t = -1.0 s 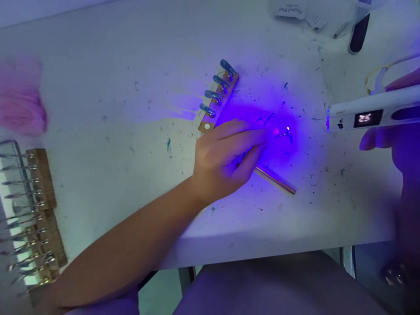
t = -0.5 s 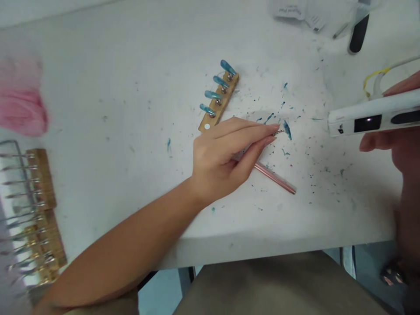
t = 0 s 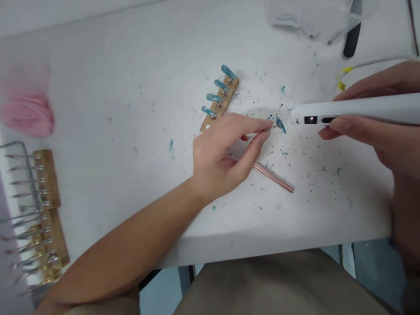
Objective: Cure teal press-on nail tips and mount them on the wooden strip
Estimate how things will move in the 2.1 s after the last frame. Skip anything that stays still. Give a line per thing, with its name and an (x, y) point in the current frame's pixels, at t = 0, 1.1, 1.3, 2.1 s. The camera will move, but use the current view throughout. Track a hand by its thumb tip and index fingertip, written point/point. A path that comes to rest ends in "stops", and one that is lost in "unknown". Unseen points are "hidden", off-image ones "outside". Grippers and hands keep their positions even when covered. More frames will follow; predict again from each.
white handheld UV lamp: (354, 112) (310, 121) (307, 120) (305, 125)
teal nail tip on metal holder: (280, 124) (242, 108) (194, 81) (168, 118)
left hand: (264, 132)/(271, 128) (260, 120)/(239, 116) (221, 80)/(208, 98) (194, 123)/(178, 129)
right hand: (329, 119)/(332, 103) (305, 132)/(311, 116) (296, 134)/(308, 109) (287, 98)/(278, 41)

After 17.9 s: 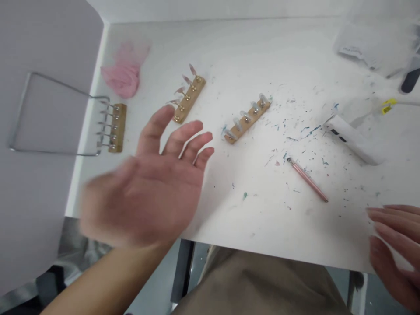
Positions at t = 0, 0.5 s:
left hand: (146, 152)/(171, 115) (277, 174)/(254, 107)

